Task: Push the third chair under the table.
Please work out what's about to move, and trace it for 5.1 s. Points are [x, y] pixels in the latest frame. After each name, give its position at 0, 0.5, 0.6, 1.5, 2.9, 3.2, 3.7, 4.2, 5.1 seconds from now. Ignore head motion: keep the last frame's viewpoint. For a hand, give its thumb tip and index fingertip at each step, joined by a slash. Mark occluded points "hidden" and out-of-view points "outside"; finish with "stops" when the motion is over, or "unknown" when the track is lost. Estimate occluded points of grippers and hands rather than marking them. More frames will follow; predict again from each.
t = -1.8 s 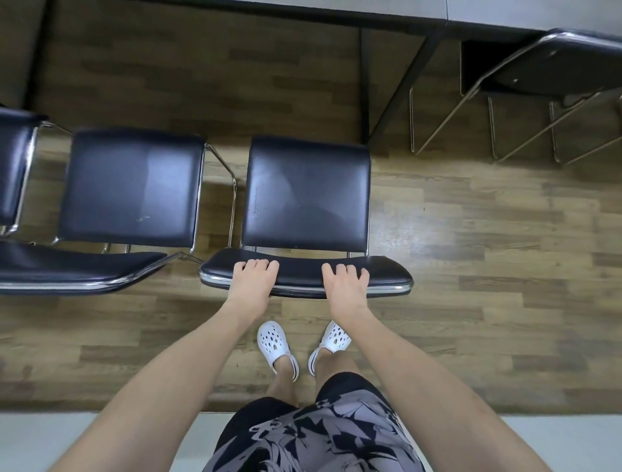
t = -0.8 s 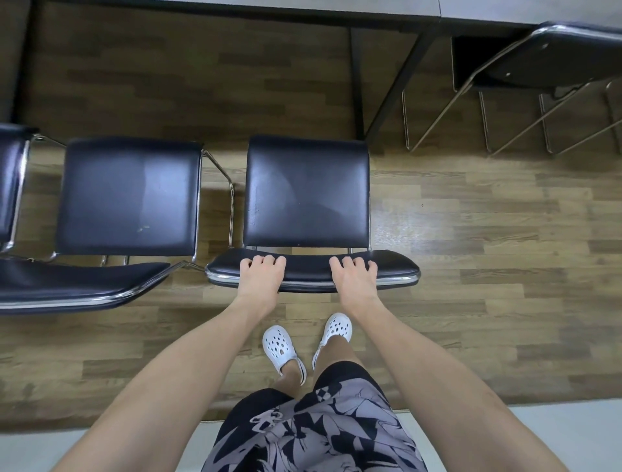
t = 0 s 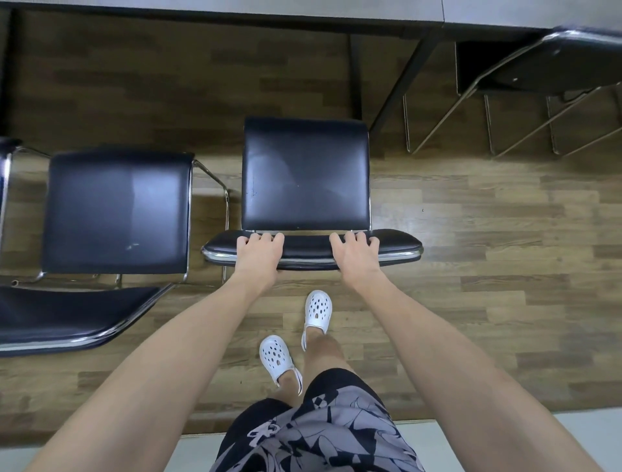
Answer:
black padded chair with chrome frame: [307, 193] [308, 167] [308, 163] [310, 132] [311, 102] [312, 103] [313, 99] [317, 92] [318, 66]
left hand: [275, 266]/[275, 241] [275, 232]/[277, 204] [278, 227]/[276, 198] [268, 177]/[277, 124] [262, 82]/[279, 27] [261, 60]/[280, 9] [265, 61]/outside [274, 52]/outside [291, 64]/[280, 19]
right hand: [355, 270]/[338, 242] [357, 236]/[342, 191] [356, 227]/[342, 178] [351, 164]/[338, 116] [351, 88]/[339, 33] [352, 72]/[338, 17] [352, 56]/[335, 3] [355, 38]/outside [325, 73]/[322, 30]

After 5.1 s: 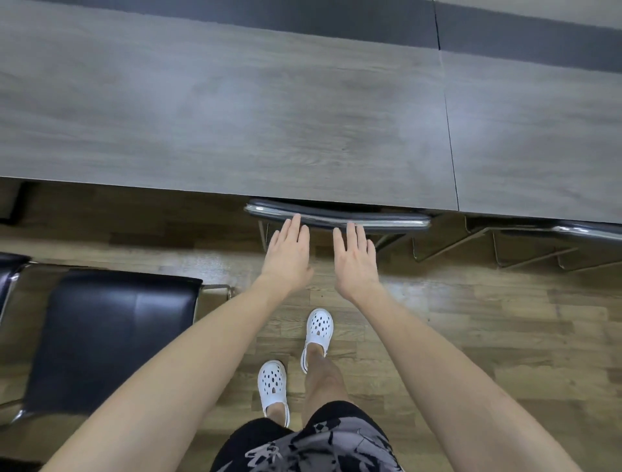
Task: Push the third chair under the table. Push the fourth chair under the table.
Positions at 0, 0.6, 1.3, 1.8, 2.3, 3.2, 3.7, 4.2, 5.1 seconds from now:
black padded chair with chrome frame: [102, 346] [102, 346] [102, 346] [102, 346] [102, 346] [102, 346] [102, 346] [102, 346] [126, 361]
left hand: [309, 264]/[302, 222] [294, 369]/[271, 320] [264, 466]/[233, 435] outside outside outside outside outside outside
right hand: [342, 268]/[341, 229] [317, 351]/[317, 338] [282, 436]/[278, 417] outside outside outside outside outside outside

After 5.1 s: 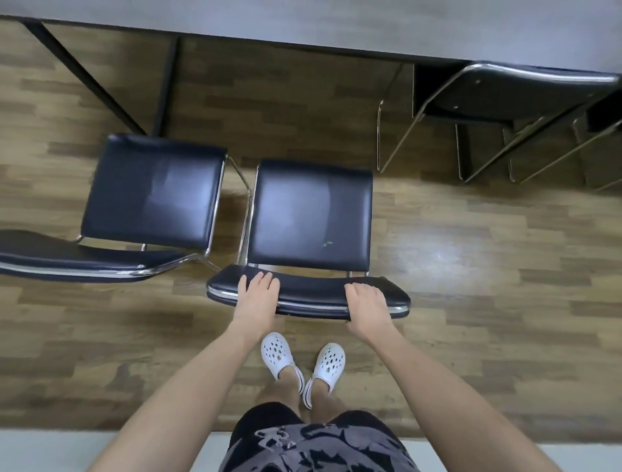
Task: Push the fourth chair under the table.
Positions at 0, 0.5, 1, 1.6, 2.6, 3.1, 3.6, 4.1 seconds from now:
black padded chair with chrome frame: [309, 236] [310, 236] [310, 235] [310, 234] [315, 199] [321, 172] [326, 146] [326, 123]
left hand: [271, 310]/[274, 275] [280, 310]/[277, 286] [278, 306]/[277, 279] [277, 304]/[277, 279] [285, 257]/[285, 233] [294, 222]/[291, 200] [302, 190]/[297, 168] [301, 162]/[299, 139]
right hand: [355, 318]/[349, 298] [361, 320]/[350, 300] [357, 316]/[348, 291] [357, 313]/[349, 290] [366, 263]/[356, 243] [370, 227]/[361, 207] [373, 193]/[365, 174] [373, 166]/[365, 148]

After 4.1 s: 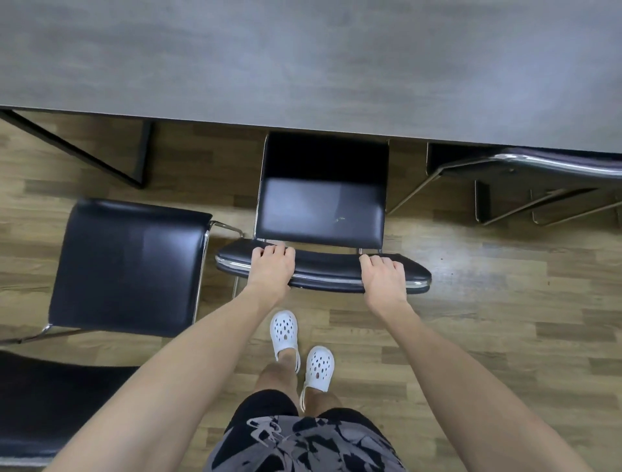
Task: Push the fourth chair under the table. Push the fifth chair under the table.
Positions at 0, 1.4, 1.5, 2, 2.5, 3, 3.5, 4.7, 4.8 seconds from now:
black padded chair with chrome frame: [322, 211] [335, 195] [335, 194] [340, 185] [344, 175] [346, 172] [337, 153] stops
left hand: [288, 283]/[286, 252] [295, 207]/[303, 149] [295, 205]/[304, 142] [296, 186]/[309, 123] [303, 171]/[312, 108] [306, 166]/[315, 104] [307, 179]/[310, 128] [278, 324]/[266, 304] [272, 340]/[259, 318]
right hand: [375, 290]/[366, 264] [398, 207]/[385, 158] [399, 203]/[385, 152] [400, 183]/[386, 132] [399, 167]/[389, 115] [400, 161]/[389, 110] [375, 191]/[375, 142] [308, 318]/[310, 299] [300, 332]/[302, 311]

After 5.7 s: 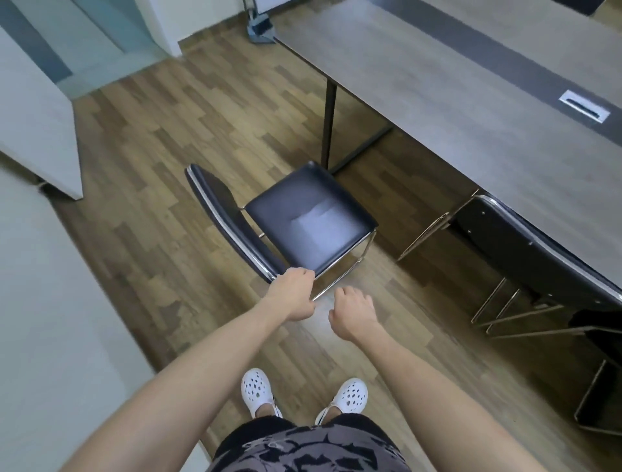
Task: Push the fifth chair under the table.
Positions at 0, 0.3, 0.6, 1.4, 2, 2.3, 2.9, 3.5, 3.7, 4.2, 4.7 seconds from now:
black padded chair with chrome frame: [292, 224] [292, 224] [292, 224] [292, 224] [292, 224] [292, 224] [300, 229] [301, 231] [300, 231] [299, 232] [307, 228]
left hand: [309, 296]/[307, 288] [253, 283]/[257, 273] [222, 278]/[228, 263] [214, 231]/[227, 205] [219, 214]/[243, 194] [204, 203]/[232, 191] [201, 196]/[226, 188] [203, 203]/[220, 194] [203, 200]/[220, 193] [205, 198]/[222, 191] [215, 188]/[231, 182]
right hand: [333, 306]/[337, 299] [277, 293]/[290, 282] [251, 282]/[269, 270] [245, 230]/[260, 231] [252, 219]/[266, 225] [236, 212]/[251, 221] [225, 233]/[262, 237] [241, 270]/[260, 253] [247, 265]/[257, 251] [247, 265]/[258, 248] [257, 257]/[267, 242]

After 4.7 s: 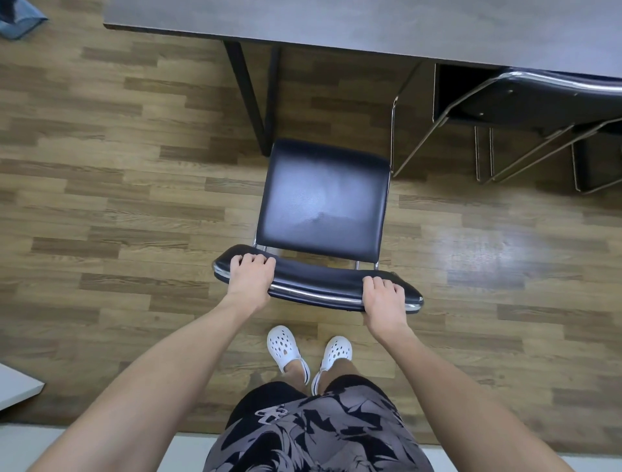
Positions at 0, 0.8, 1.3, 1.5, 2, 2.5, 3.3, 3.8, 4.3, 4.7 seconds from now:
black padded chair with chrome frame: [322, 222] [330, 188] [337, 158] [340, 146] [345, 126] [346, 116] [351, 98] [356, 83] [358, 74] [360, 70]
left hand: [262, 288]/[268, 265] [275, 240]/[280, 219] [286, 203]/[289, 184] [293, 190]/[294, 170] [303, 161]/[302, 143] [305, 131]/[305, 114] [292, 93]/[308, 39] [301, 76]/[314, 22] [307, 76]/[316, 21] [306, 74]/[318, 22]
right hand: [374, 315]/[368, 292] [388, 261]/[379, 240] [398, 221]/[389, 200] [403, 203]/[392, 182] [409, 173]/[399, 153] [411, 151]/[401, 130] [414, 103]/[404, 57] [412, 91]/[405, 43] [413, 81]/[406, 33] [406, 83]/[406, 36]

